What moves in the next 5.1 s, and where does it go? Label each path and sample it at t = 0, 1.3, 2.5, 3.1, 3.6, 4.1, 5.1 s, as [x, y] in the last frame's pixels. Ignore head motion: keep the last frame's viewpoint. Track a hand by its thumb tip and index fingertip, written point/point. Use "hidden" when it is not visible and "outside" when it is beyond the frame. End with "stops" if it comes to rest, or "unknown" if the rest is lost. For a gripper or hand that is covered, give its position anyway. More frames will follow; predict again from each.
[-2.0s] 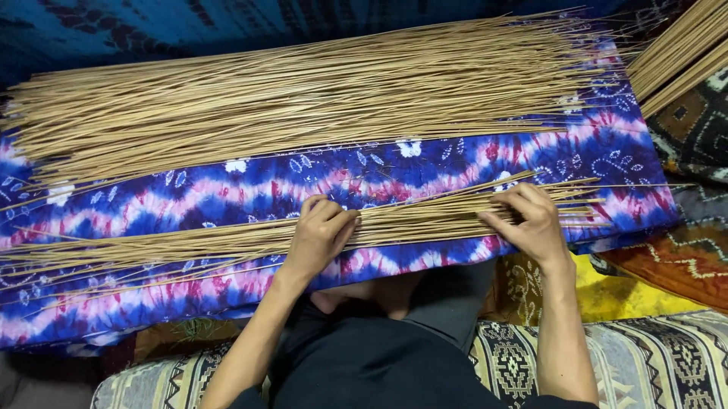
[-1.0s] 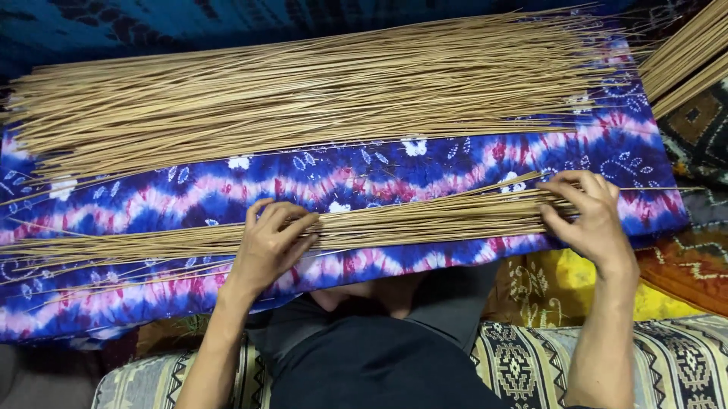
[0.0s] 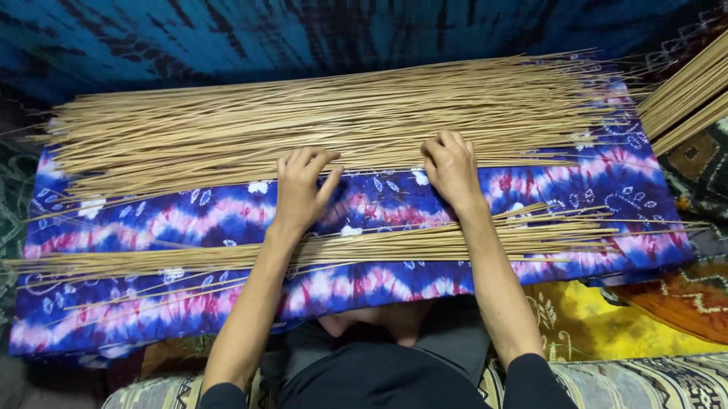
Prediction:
single thin reed stick: hidden [507, 127] [526, 74] hidden hidden hidden hidden
left hand: [341, 170]/[341, 157] [327, 158]/[331, 153] [316, 161]/[317, 148] [323, 162]/[328, 155] [307, 167]/[314, 162] [348, 178]/[350, 159] [347, 182]/[351, 178]
right hand: [428, 157]/[425, 154] [469, 129]/[464, 124] [519, 79]/[514, 73] [337, 163]/[327, 157] [493, 160]/[489, 157] [415, 168]/[404, 163] [420, 173]/[414, 171]

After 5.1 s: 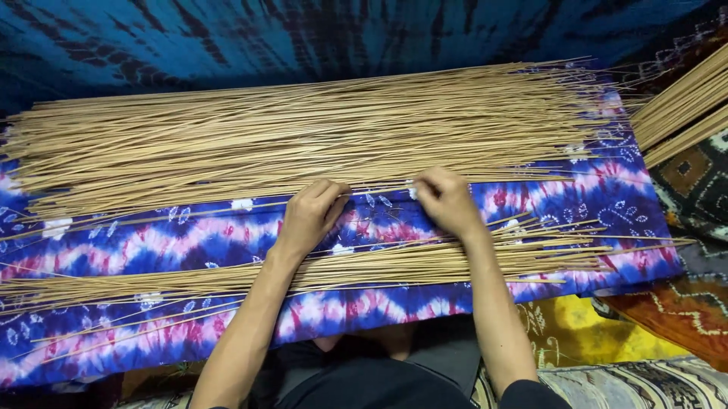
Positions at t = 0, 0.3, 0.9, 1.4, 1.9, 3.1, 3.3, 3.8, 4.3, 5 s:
single thin reed stick: [205, 212] [195, 210] [198, 217] [191, 215] [192, 221] [196, 216] [196, 215] [190, 219] [191, 224] [205, 222]
left hand: [344, 197]/[349, 193] [348, 200]/[353, 198] [344, 198]/[352, 194] [345, 201]/[349, 203] [349, 200]/[356, 200] [354, 203]/[358, 202] [353, 203]/[357, 202] [353, 203]/[358, 202] [358, 206]/[363, 205] [339, 202]/[345, 198]
right hand: [420, 187]/[413, 185] [396, 197]/[390, 194] [411, 188]/[404, 184] [393, 197]/[388, 193] [395, 197]/[393, 194] [384, 202]/[384, 201] [386, 200]/[386, 203] [393, 191]/[391, 185] [372, 209]/[373, 207] [412, 187]/[415, 191]

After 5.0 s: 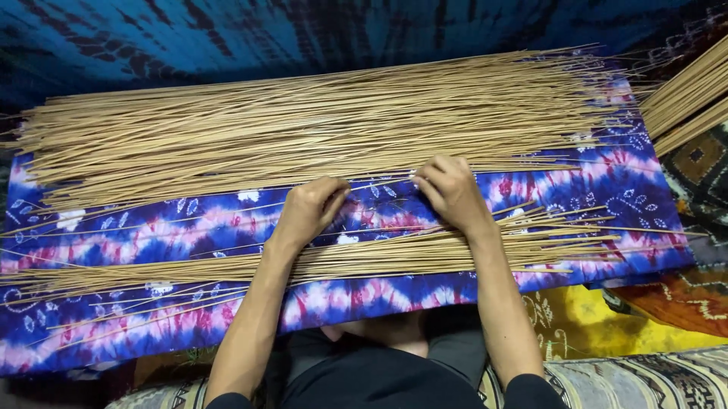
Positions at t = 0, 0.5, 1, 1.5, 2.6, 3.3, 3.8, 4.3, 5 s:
single thin reed stick: [210, 214] [195, 213] [205, 212] [211, 216] [325, 207] [376, 202] [418, 198] [421, 191] [453, 181]
left hand: [343, 194]/[348, 190] [349, 199]/[355, 194] [347, 195]/[349, 193] [345, 197]/[346, 196] [355, 209]/[359, 201] [358, 212]/[362, 205] [362, 209]/[368, 203] [337, 202]/[344, 195] [165, 205]/[157, 208]
right hand: [415, 178]/[418, 182] [382, 193]/[378, 189] [406, 187]/[407, 187] [403, 188]/[405, 189] [385, 200]/[385, 200] [383, 204]/[381, 203] [382, 207]/[380, 204] [384, 197]/[383, 196] [404, 191]/[402, 185]

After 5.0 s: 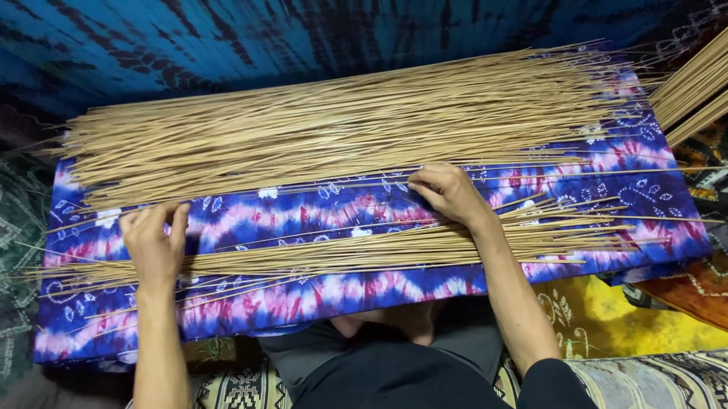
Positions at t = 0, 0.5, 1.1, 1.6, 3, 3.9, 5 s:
single thin reed stick: [461, 178] [430, 192] [427, 192] [324, 203] [259, 213] [247, 222] [257, 209]
left hand: [188, 205]/[181, 208] [369, 208]/[373, 195] [351, 211]/[358, 202] [336, 212]/[341, 203] [337, 204]/[337, 198] [343, 186]/[342, 185] [288, 160]/[287, 175]
right hand: [412, 189]/[410, 184] [385, 203]/[387, 205] [387, 201]/[388, 201] [400, 193]/[402, 194] [406, 191]/[408, 191] [377, 207]/[380, 209] [387, 199]/[388, 198]

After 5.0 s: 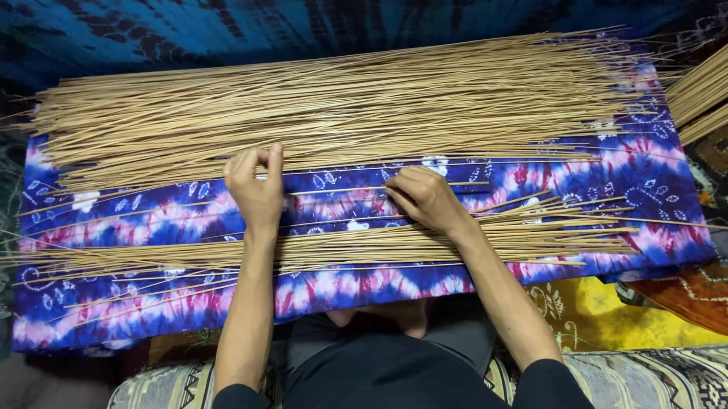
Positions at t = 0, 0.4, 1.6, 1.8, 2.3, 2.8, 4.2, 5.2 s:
single thin reed stick: [250, 198] [248, 202] [250, 204] [251, 204] [253, 206] [254, 209] [240, 197] [233, 195]
left hand: [286, 147]/[284, 162] [353, 189]/[353, 186] [364, 193]/[365, 191] [364, 194]/[364, 192] [353, 194]/[359, 188] [354, 192]/[361, 187] [322, 167]/[320, 159] [344, 184]/[346, 181]
right hand: [388, 190]/[389, 189] [384, 190]/[385, 190] [381, 195]/[381, 192] [381, 195]/[381, 193] [397, 181]/[393, 178] [382, 193]/[384, 186] [399, 173]/[400, 174] [404, 177]/[402, 175]

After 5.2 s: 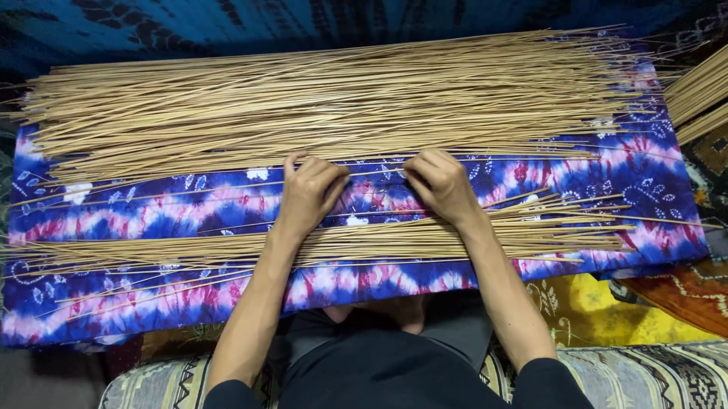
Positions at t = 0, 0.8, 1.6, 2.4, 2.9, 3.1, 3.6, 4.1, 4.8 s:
single thin reed stick: [233, 187] [238, 197] [235, 197] [255, 176] [288, 169] [312, 164] [353, 160] [394, 157] [436, 160]
left hand: [346, 178]/[348, 175] [350, 178]/[352, 175] [360, 183]/[361, 182] [332, 166]/[331, 165] [324, 161]/[323, 161] [320, 161]/[320, 160] [328, 164]/[329, 162] [322, 166]/[322, 162] [280, 156]/[281, 153]
right hand: [406, 172]/[404, 170] [435, 161]/[433, 155] [387, 183]/[385, 177] [436, 152]/[436, 151] [450, 145]/[448, 146] [453, 143]/[451, 144] [433, 151]/[433, 151] [430, 153]/[429, 153] [443, 150]/[444, 152]

